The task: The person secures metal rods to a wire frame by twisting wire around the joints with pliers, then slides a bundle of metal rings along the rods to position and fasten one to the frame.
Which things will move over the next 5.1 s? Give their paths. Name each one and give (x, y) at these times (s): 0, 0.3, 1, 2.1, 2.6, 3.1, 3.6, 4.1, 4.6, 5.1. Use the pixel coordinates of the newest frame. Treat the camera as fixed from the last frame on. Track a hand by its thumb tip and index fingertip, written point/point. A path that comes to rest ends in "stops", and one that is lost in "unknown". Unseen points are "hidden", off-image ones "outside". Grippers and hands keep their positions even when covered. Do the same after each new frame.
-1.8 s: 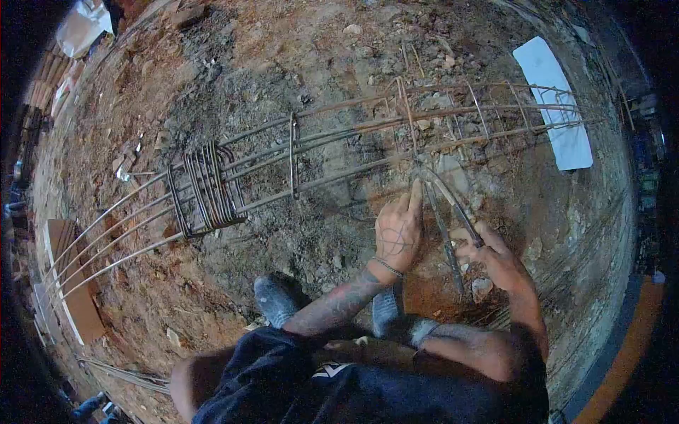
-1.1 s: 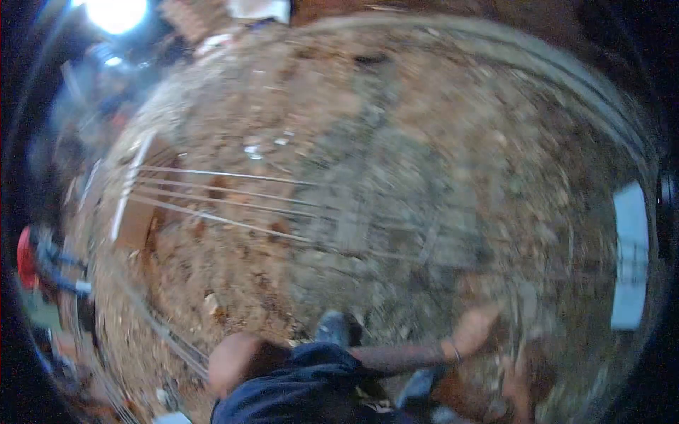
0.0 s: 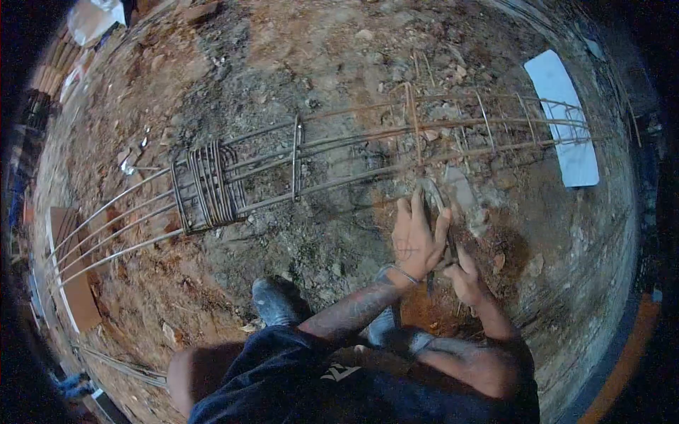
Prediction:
long-handled steel pliers: (435, 210) (437, 208) (436, 211) (443, 220) (440, 216) (443, 223) (444, 226) stops
left hand: (445, 213)/(416, 190) (446, 215)/(415, 189) (449, 216)/(417, 192) (436, 172)/(450, 191) (439, 174)/(440, 192) (440, 180)/(440, 199) (433, 182)/(441, 201) (439, 188)/(431, 203) (444, 193)/(435, 201) (441, 190)/(434, 196)
right hand: (445, 268)/(451, 244) (450, 269)/(460, 244) (453, 262)/(457, 235) (450, 267)/(458, 265) (435, 263)/(445, 264) (446, 264)/(464, 245) (442, 264)/(442, 261) (444, 262)/(444, 258) (453, 259)/(449, 248) (441, 259)/(434, 258)

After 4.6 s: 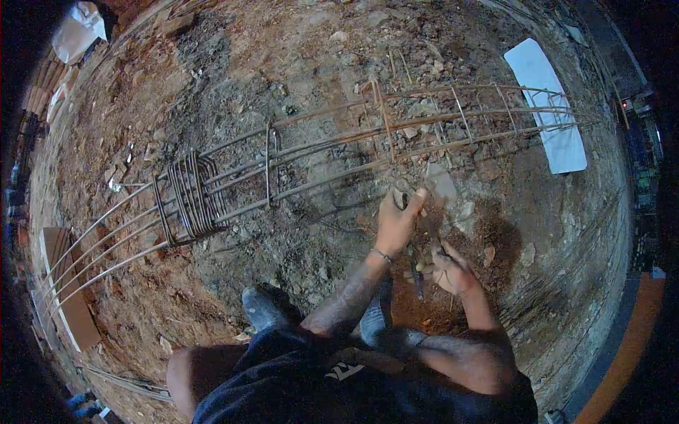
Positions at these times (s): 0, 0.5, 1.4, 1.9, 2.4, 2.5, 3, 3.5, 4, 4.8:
long-handled steel pliers: (417, 227) (420, 229) (439, 231) (435, 233) (474, 245) stops
long rebar cage with rectangular rings: (268, 164) (268, 164) (268, 164) (268, 164) (268, 164) (268, 164) (268, 164) (268, 164) (279, 160) (291, 176)
thin piece of tie wire: hidden hidden hidden (369, 205) (436, 227) (440, 225) (467, 216) (531, 191) hidden hidden
left hand: (421, 191)/(413, 199) (419, 189)/(413, 195) (428, 235)/(420, 233) (377, 218)/(374, 216) (431, 231)/(427, 243) (434, 233)/(429, 243) (413, 209)/(419, 205) (455, 269)/(454, 267) (366, 85)/(367, 79) (367, 104)/(346, 111)
right hand: (437, 257)/(433, 246) (424, 258)/(417, 257) (432, 261)/(434, 265) (434, 264)/(430, 249) (461, 219)/(452, 202) (460, 213)/(448, 202) (500, 192)/(492, 190) (540, 192)/(536, 181) (420, 166)/(416, 156) (393, 170)/(386, 160)

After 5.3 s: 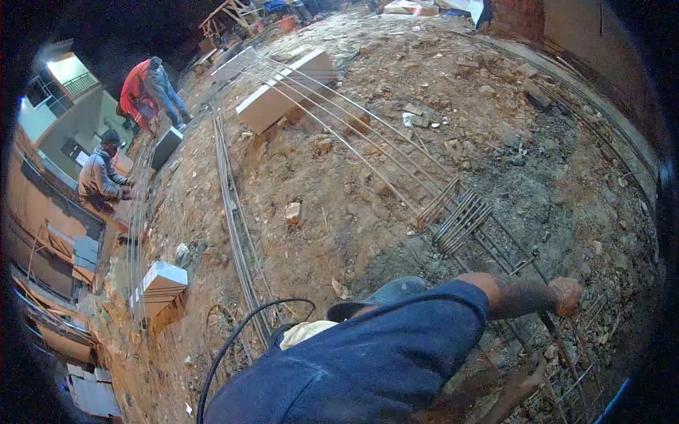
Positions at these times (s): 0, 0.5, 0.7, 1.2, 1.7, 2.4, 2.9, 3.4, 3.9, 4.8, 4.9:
long rebar cage with rectangular rings: (509, 276) (512, 278) (508, 281) (499, 275) (500, 272) (491, 275) (496, 275) (509, 257) (496, 232) (503, 224) (504, 214)
left hand: (571, 306)/(567, 300) (572, 309)/(566, 304) (574, 311)/(563, 303) (522, 264)/(522, 258) (547, 270)/(548, 264) (562, 314)/(558, 310) (568, 301)/(560, 291) (370, 158)/(375, 163) (395, 173)/(403, 184) (396, 188)/(394, 187) (404, 192)/(395, 183)
right hand: (535, 351)/(541, 347) (531, 361)/(539, 358) (530, 364)/(539, 360) (537, 354)/(537, 355) (546, 354)/(544, 355) (543, 352)/(545, 352) (535, 370)/(541, 370) (570, 274)/(584, 278) (455, 161)/(474, 153) (518, 118)/(536, 118) (556, 125)/(574, 142)

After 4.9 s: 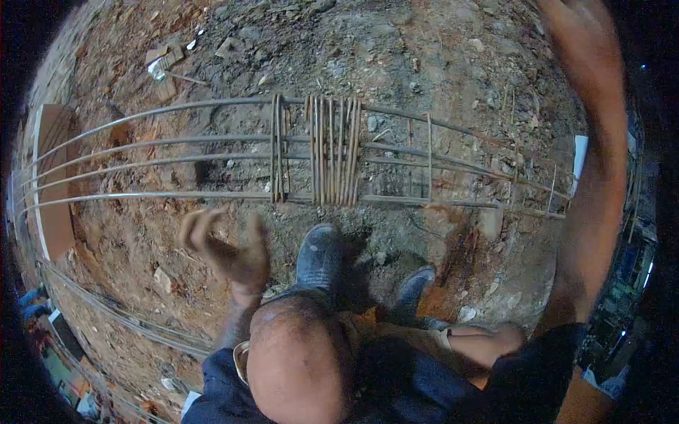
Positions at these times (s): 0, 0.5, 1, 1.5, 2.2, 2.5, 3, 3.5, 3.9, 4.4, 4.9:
long rebar cage with rectangular rings: (430, 159) (437, 166) (436, 167) (431, 166) (438, 168) (459, 188) (425, 167) (408, 165) (407, 164) (407, 162) (413, 154)
left hand: (225, 209)/(203, 208) (318, 206)/(323, 174) (311, 205)/(313, 173) (388, 222)/(404, 189) (409, 234)/(408, 196) (516, 173)/(524, 149) (510, 151)/(517, 139) (512, 160)/(511, 146) (509, 160)/(512, 147) (510, 152)/(507, 135) (506, 132)/(501, 130)
right hand: outside (459, 173)/(477, 166) (426, 185)/(442, 182) (456, 141)/(474, 128) (463, 128)/(471, 120) (610, 175)/(601, 165) (557, 192)/(552, 186) (512, 226)/(521, 211) (512, 226)/(518, 213) (504, 226)/(517, 212) (506, 201)/(509, 182)

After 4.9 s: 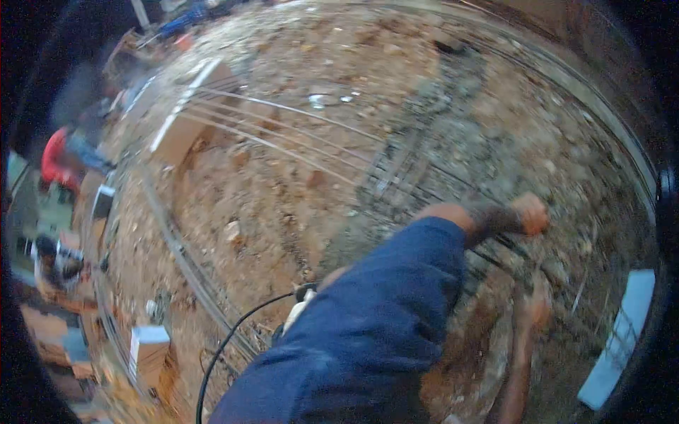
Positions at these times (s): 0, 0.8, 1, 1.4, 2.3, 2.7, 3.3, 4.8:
left hand: (540, 225)/(537, 225) (495, 193)/(495, 183) (435, 121)/(431, 109) (227, 127)/(228, 138) (229, 118)/(225, 125) unknown
right hand: (530, 297)/(537, 279) (519, 291)/(539, 282) (519, 294)/(538, 285) (517, 295)/(536, 280) (521, 306)/(537, 298) unknown

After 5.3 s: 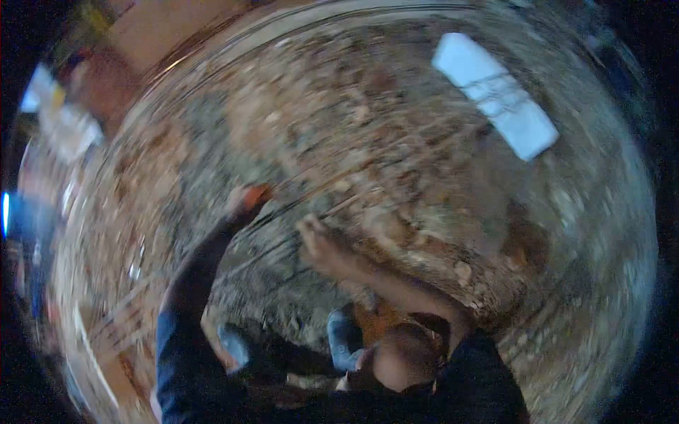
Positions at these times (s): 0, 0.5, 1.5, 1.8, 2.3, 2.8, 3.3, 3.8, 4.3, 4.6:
long rebar cage with rectangular rings: (217, 270) (205, 255) (226, 252) (218, 253) (210, 251) (210, 252) (217, 254) (218, 254) (217, 254) (213, 252)
thin piece of tie wire: hidden hidden (283, 176) (276, 185) (262, 180) (258, 187) (268, 189) (270, 188) (270, 186) (262, 182)
left hand: (269, 194)/(267, 189) (303, 189)/(311, 179) (270, 181)/(276, 174) (272, 181)/(277, 176) (256, 170)/(259, 169) (249, 207)/(251, 194) (268, 201)/(264, 198) (263, 201)/(266, 199) (263, 203)/(269, 197) (258, 197)/(259, 198)
right hand: (307, 242)/(305, 228) (308, 194)/(307, 210) (295, 182)/(299, 190) (280, 184)/(283, 192) (273, 191)/(282, 190) (267, 194)/(270, 176) (270, 195)/(269, 179) (264, 196)/(269, 181) (277, 192)/(274, 178) (274, 183)/(265, 175)

